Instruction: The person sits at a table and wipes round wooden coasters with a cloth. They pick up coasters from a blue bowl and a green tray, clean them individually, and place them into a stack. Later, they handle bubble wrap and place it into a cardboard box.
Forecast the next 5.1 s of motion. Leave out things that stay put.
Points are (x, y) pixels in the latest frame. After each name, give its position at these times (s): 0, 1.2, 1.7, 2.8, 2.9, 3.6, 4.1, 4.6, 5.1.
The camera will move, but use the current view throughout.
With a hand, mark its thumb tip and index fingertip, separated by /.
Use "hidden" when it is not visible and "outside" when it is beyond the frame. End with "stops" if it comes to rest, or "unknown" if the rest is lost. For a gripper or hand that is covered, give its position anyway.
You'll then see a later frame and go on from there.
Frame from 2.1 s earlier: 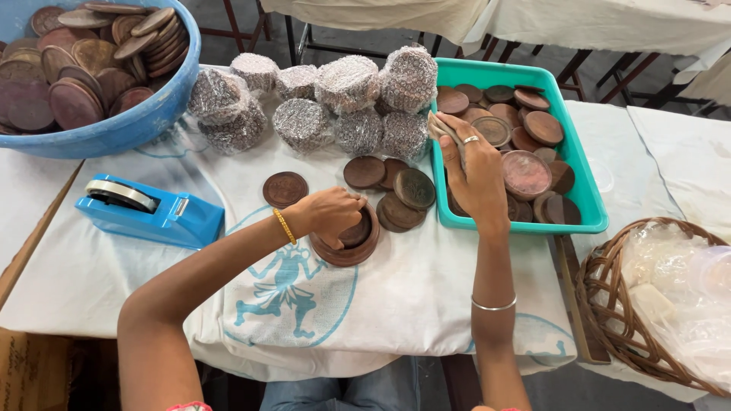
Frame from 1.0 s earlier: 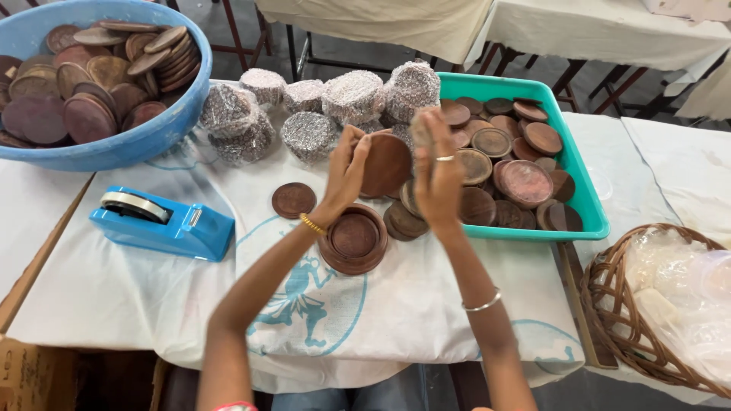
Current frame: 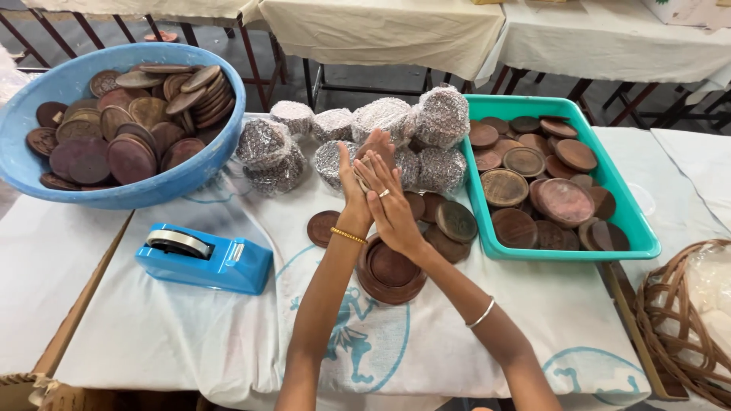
beige wiping cloth: (363, 177) (404, 141) (369, 175) (375, 169) (372, 178) (377, 180) (392, 170) (408, 159) (428, 166)
reddish-brown wooden coaster: (377, 154) (405, 183) hidden (369, 171) hidden hidden hidden (406, 197) (406, 169)
left hand: (336, 142)/(378, 129) (398, 152)/(416, 146) (349, 149)/(399, 142) (347, 150)/(384, 136) (348, 149)/(393, 135) (352, 152)/(390, 138) (373, 151)/(397, 144) (428, 172)/(408, 186) (402, 151)/(401, 145)
right hand: (372, 189)/(360, 162) (414, 156)/(407, 131) (377, 189)/(367, 160) (387, 179)/(385, 146) (379, 191)/(365, 163) (387, 189)/(371, 162) (402, 176)/(403, 150) (415, 173)/(408, 148) (442, 173)/(435, 150)

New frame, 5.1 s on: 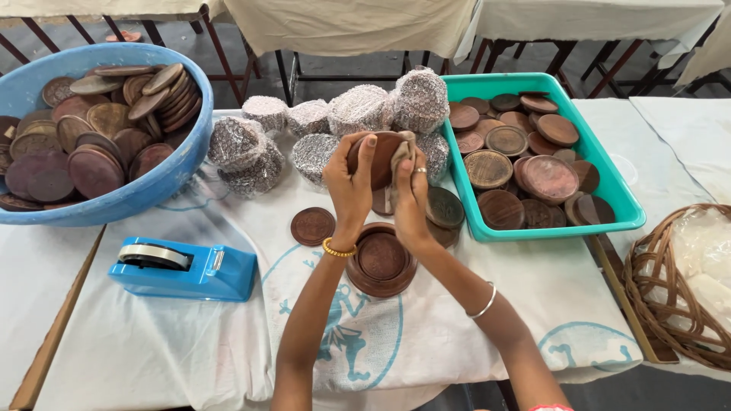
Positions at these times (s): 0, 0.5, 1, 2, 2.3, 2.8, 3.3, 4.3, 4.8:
beige wiping cloth: (402, 154) (405, 144) (390, 151) (376, 136) (360, 160) (359, 156) (375, 150) (364, 150) (359, 160)
reddish-brown wooden coaster: (378, 160) (386, 168) (383, 177) (367, 169) (350, 158) (350, 159) (364, 163) (373, 180) (353, 158)
left hand: (372, 140)/(371, 134) (376, 145)/(376, 138) (359, 146)/(395, 126) (348, 138)/(382, 134) (328, 138)/(360, 125) (326, 142)/(361, 131) (343, 140)/(373, 132) (363, 140)/(404, 130) (339, 140)/(367, 128)
right hand: (417, 161)/(408, 136) (411, 152)/(398, 141) (401, 163)/(395, 124) (375, 162)/(368, 144) (368, 178)/(365, 147) (364, 176)/(361, 142) (378, 162)/(388, 124) (374, 175)/(366, 142) (366, 178)/(369, 145)

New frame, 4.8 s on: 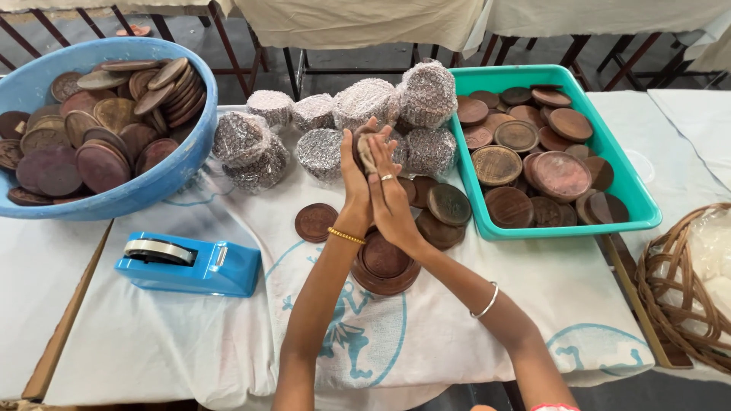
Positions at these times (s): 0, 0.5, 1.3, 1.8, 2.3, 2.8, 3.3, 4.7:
beige wiping cloth: (367, 154) (364, 157) (445, 122) (467, 118) (431, 156) (417, 188) (423, 204) (418, 208)
reddish-brown wooden coaster: (361, 151) (369, 193) (379, 246) (377, 246) (392, 250) stops
brown carved wooden coaster: (316, 223) (316, 223) (316, 223) (316, 223) (316, 223) (330, 216) (410, 267) (399, 235)
left hand: (347, 134)/(376, 122) (355, 137)/(391, 122) (390, 234)/(394, 209) (367, 253)/(379, 208) (339, 213)/(333, 191) (347, 222)/(331, 181) (418, 281)/(413, 195) (397, 236)/(397, 213)
right hand: (374, 172)/(377, 139) (376, 173)/(378, 136) (466, 123)/(461, 104) (490, 124)/(481, 105) (451, 159)/(441, 134) (423, 197)/(420, 176) (429, 214)/(432, 195) (427, 220)/(424, 201)

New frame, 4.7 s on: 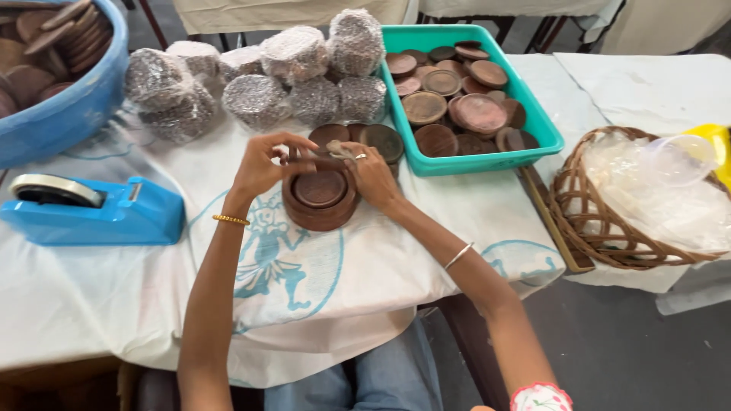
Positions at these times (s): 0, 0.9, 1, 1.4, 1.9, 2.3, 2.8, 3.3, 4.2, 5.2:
beige wiping cloth: (339, 150) (344, 143) (350, 117) (410, 87) (406, 92) (398, 97) (320, 104) (280, 108) (300, 101) (263, 119)
brown carved wooden coaster: (314, 162) (344, 102) (323, 96) (372, 143) (381, 155) (384, 171) stops
dark greenish wooden coaster: (383, 144) (383, 144) (383, 144) (383, 144) (383, 144) (371, 141) (318, 139) (275, 129) (288, 122) (261, 116)
left hand: (315, 168)/(314, 146) (338, 80)/(332, 78) (318, 81)/(313, 82) (343, 111)/(341, 114) (366, 175)/(354, 148) (358, 139)/(340, 126) (298, 116)/(307, 114) (238, 116)/(275, 94) (276, 108)/(270, 103) (226, 118)/(275, 96)
right hand: (348, 161)/(345, 142) (345, 162)/(338, 142) (358, 140)/(352, 114) (410, 109)/(409, 87) (403, 109)/(404, 90) (396, 114)/(397, 94) (336, 126)/(327, 107) (295, 118)/(289, 92) (318, 105)/(305, 93) (281, 137)/(275, 106)

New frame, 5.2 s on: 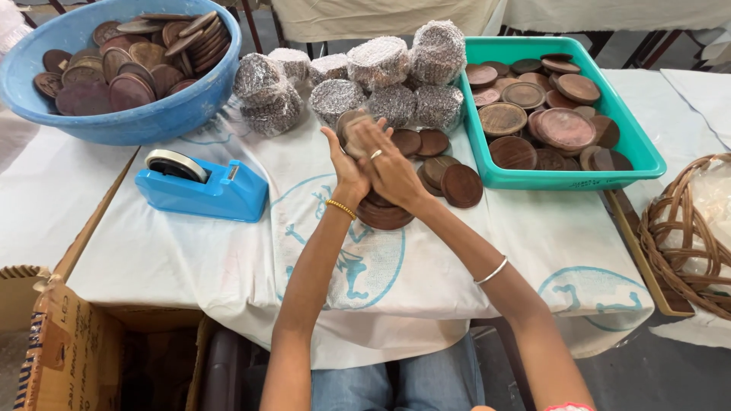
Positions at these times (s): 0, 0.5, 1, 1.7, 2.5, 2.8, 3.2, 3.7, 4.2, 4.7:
beige wiping cloth: (359, 135) (421, 122) (406, 137) (403, 138) (476, 101) (484, 141) (484, 141) (484, 141) hidden hidden
dark greenish wooden coaster: (352, 130) (388, 173) (386, 187) (384, 186) (381, 175) (380, 174) (368, 185) (356, 200) (352, 208) (352, 208)
round wooden coaster holder: (385, 202) (385, 202) (385, 202) (385, 202) (382, 187) (382, 184) (370, 192) (360, 203) (362, 210) (362, 210)
left hand: (320, 130)/(364, 112) (398, 206)/(399, 148) (387, 214)/(400, 167) (371, 225)/(387, 146) (384, 209)/(380, 142) (384, 208)/(383, 151) (328, 203)/(312, 163) outside outside outside
right hand: (367, 151)/(366, 122) (433, 129)/(432, 115) (417, 136)/(416, 127) (413, 137)/(411, 128) (477, 114)/(471, 94) (488, 117)/(515, 99) (370, 168)/(374, 139) (359, 165)/(362, 156) (383, 160)/(382, 157) (396, 161)/(390, 157)

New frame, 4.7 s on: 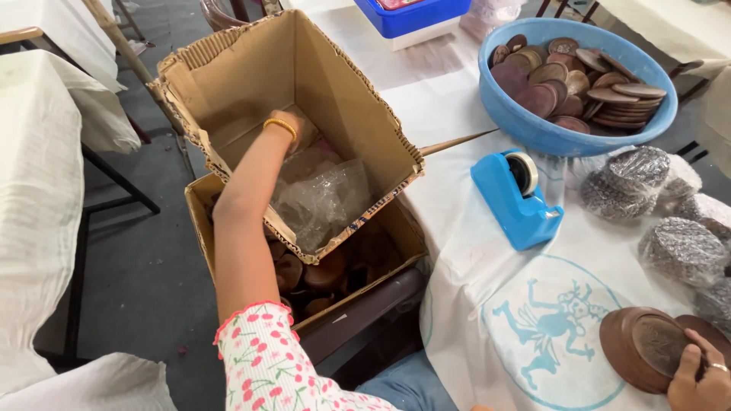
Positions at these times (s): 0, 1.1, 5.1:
large bubble wrap sheet: (323, 196) (463, 34) outside
left hand: (298, 141)/(297, 118) (583, 103)/(609, 93) (605, 62)/(618, 39)
right hand: (694, 351)/(690, 340) (653, 297)/outside outside

